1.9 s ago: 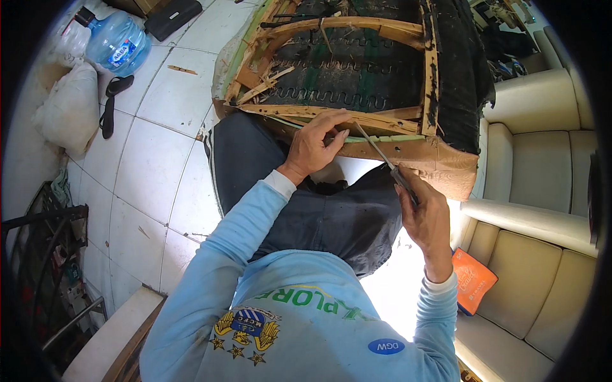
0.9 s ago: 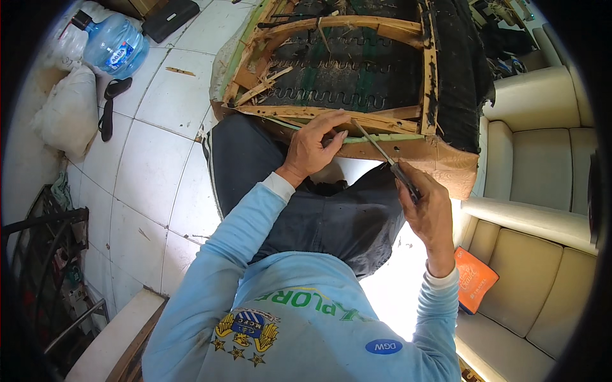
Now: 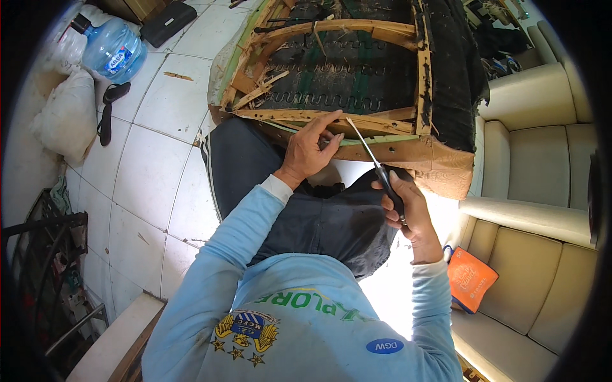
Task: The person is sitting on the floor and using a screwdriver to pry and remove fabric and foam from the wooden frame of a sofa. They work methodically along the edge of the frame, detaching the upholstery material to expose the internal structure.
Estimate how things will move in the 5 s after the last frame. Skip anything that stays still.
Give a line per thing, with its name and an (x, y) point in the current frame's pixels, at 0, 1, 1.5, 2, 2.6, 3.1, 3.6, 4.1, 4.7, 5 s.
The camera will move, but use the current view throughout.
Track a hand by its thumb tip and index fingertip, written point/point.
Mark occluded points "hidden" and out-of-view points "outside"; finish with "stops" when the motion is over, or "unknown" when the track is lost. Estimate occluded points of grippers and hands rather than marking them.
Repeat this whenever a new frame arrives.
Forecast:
black-handled screwdriver: (378, 167) (392, 155) (396, 152) (366, 170) (339, 178) (407, 167) (391, 195) (382, 185) (395, 192) (382, 198)
left hand: (340, 138)/(340, 112) (340, 136)/(345, 116) (340, 136)/(346, 117) (339, 135)/(343, 113) (332, 137)/(334, 114) (341, 138)/(342, 112) (381, 157)/(383, 127) (377, 134)/(380, 121) (385, 117)/(379, 113) (374, 120)/(377, 113)
right hand: (393, 175)/(376, 187) (410, 176)/(410, 160) (413, 175)/(413, 158) (370, 199)/(374, 183) (332, 198)/(334, 178) (393, 184)/(405, 168) (393, 216)/(387, 203) (391, 205)/(372, 195) (401, 213)/(382, 200) (387, 221)/(370, 206)

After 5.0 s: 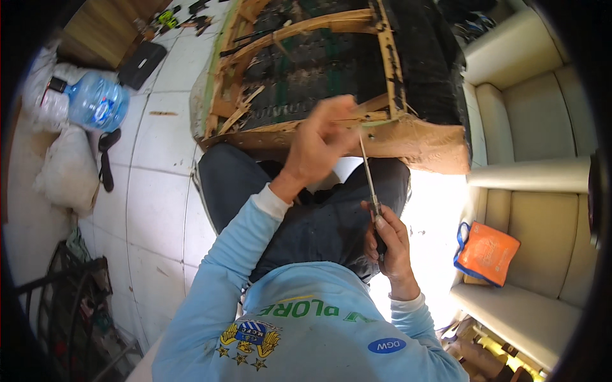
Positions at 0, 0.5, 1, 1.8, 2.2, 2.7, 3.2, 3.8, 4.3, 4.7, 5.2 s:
black-handled screwdriver: (373, 195) (355, 191) (317, 183) (301, 171) (299, 172) (299, 168) (309, 162) (343, 173) (342, 172) (325, 183) (307, 176)
brown upholstery fabric: (371, 141) (353, 145) (331, 146) (331, 146) (331, 146) (331, 146) (331, 146) (331, 146) (331, 146) (331, 146) (328, 152)
left hand: (346, 118)/(348, 110) (292, 150)/(286, 135) (282, 126)/(276, 119) (276, 127)/(282, 122) (277, 128)/(282, 121) (270, 130)/(265, 114) (271, 130)/(272, 119) (291, 130)/(289, 108) (300, 133)/(296, 118) (289, 133)/(288, 126) (284, 154)/(282, 140)
right hand: (382, 217)/(364, 205) (361, 214)/(351, 205) (323, 200)/(316, 197) (309, 178)/(293, 183) (306, 178)/(292, 182) (296, 187)/(302, 180) (312, 182)/(317, 167) (340, 198)/(349, 184) (338, 196)/(345, 185) (326, 201)/(327, 197) (311, 188)/(309, 180)

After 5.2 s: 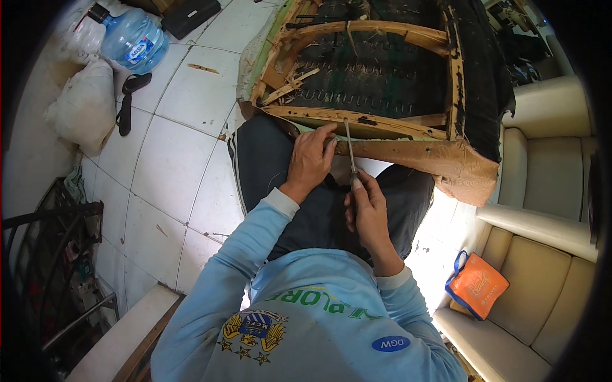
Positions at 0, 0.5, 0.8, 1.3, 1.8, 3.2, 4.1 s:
black-handled screwdriver: (353, 168) (353, 165) (349, 164) (355, 167) (347, 163) (344, 156) (335, 160)
brown upholstery fabric: (394, 153) (389, 149) (390, 147) (392, 149) (399, 151) (394, 151) (384, 146)
left hand: (333, 141)/(335, 127) (334, 133)/(335, 117) (336, 123)/(337, 113) (335, 113)/(344, 119) (327, 107)/(335, 112) (331, 117)/(333, 124) (320, 117)/(319, 110)
right hand: (356, 181)/(352, 173) (355, 176)/(356, 162) (351, 179)/(352, 163) (355, 184)/(357, 167) (349, 177)/(349, 162) (350, 179)/(356, 157) (333, 168)/(326, 172)

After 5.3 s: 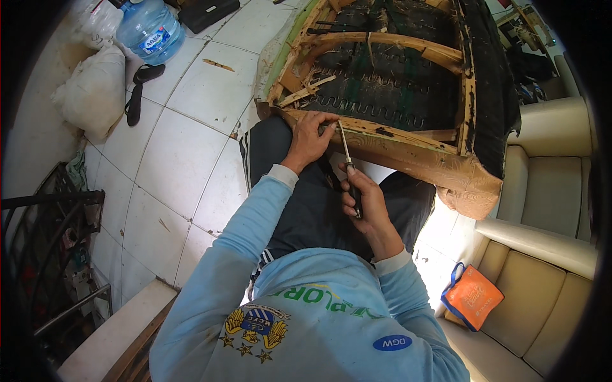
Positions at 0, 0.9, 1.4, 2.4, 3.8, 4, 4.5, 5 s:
black-handled screwdriver: (349, 163) (357, 163) (351, 163) (347, 157) (334, 165) (338, 166) (346, 152) (364, 172)
left hand: (333, 125)/(334, 117) (332, 126)/(335, 117) (333, 126)/(334, 116) (338, 133)/(324, 129) (338, 128)/(336, 142) (338, 127)/(339, 143) (333, 124)/(338, 135) (301, 109)/(290, 96)
right hand: (351, 167)/(341, 168) (358, 167)/(351, 170) (349, 168)/(344, 170) (351, 173)/(351, 157) (330, 173)/(333, 161) (342, 173)/(332, 163) (353, 172)/(353, 152) (362, 189)/(368, 177)

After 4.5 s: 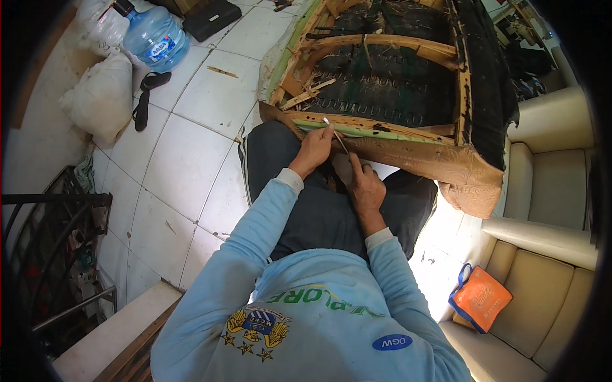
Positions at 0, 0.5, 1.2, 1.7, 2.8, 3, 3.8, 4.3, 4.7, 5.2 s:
black-handled screwdriver: (347, 153) (364, 171) (344, 161) (353, 151) (330, 149) (338, 162) (343, 163) (328, 165) (330, 167) (324, 166)
left hand: (333, 126)/(338, 137) (301, 111)/(291, 99) (328, 145)/(318, 124) (330, 145)/(318, 124) (325, 125)/(325, 130) (313, 114)/(316, 117) (326, 143)/(321, 125) (333, 131)/(324, 133) (333, 137)/(327, 138) (329, 137)/(324, 137)
right hand: (354, 172)/(354, 152) (362, 188)/(369, 175) (349, 173)/(350, 165) (358, 161)/(356, 147) (340, 154)/(326, 162) (344, 176)/(342, 182) (342, 179)/(350, 162) (320, 185)/(329, 165) (321, 185)/(333, 167) (316, 184)/(328, 166)

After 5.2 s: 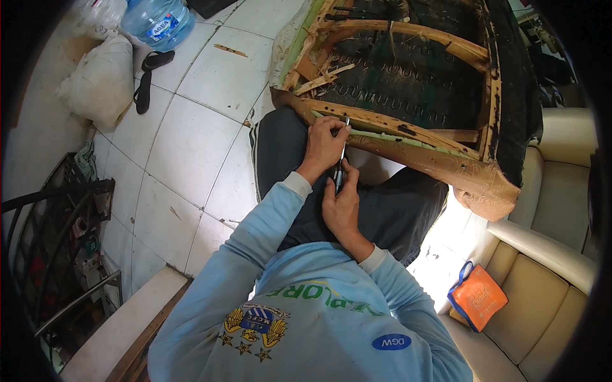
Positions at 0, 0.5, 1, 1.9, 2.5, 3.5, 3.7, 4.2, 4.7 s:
black-handled screwdriver: (340, 160) (344, 159) (338, 157) (345, 157) (348, 158) (362, 160) (352, 156) (354, 155) (357, 151)
left hand: (347, 128)/(341, 126) (350, 124)/(342, 123) (347, 119)/(340, 120) (353, 118)/(347, 122) (355, 119)/(349, 122) (341, 127)/(338, 111) (342, 125)/(337, 116) (349, 120)/(344, 122) (354, 124)/(347, 126)
right hand: (331, 179)/(345, 160) (334, 170)/(349, 153) (332, 164)/(345, 151) (336, 159)/(340, 174) (351, 151)/(341, 170) (358, 177)/(362, 157) (350, 174)/(353, 152) (348, 170)/(353, 149) (356, 168)/(360, 149)

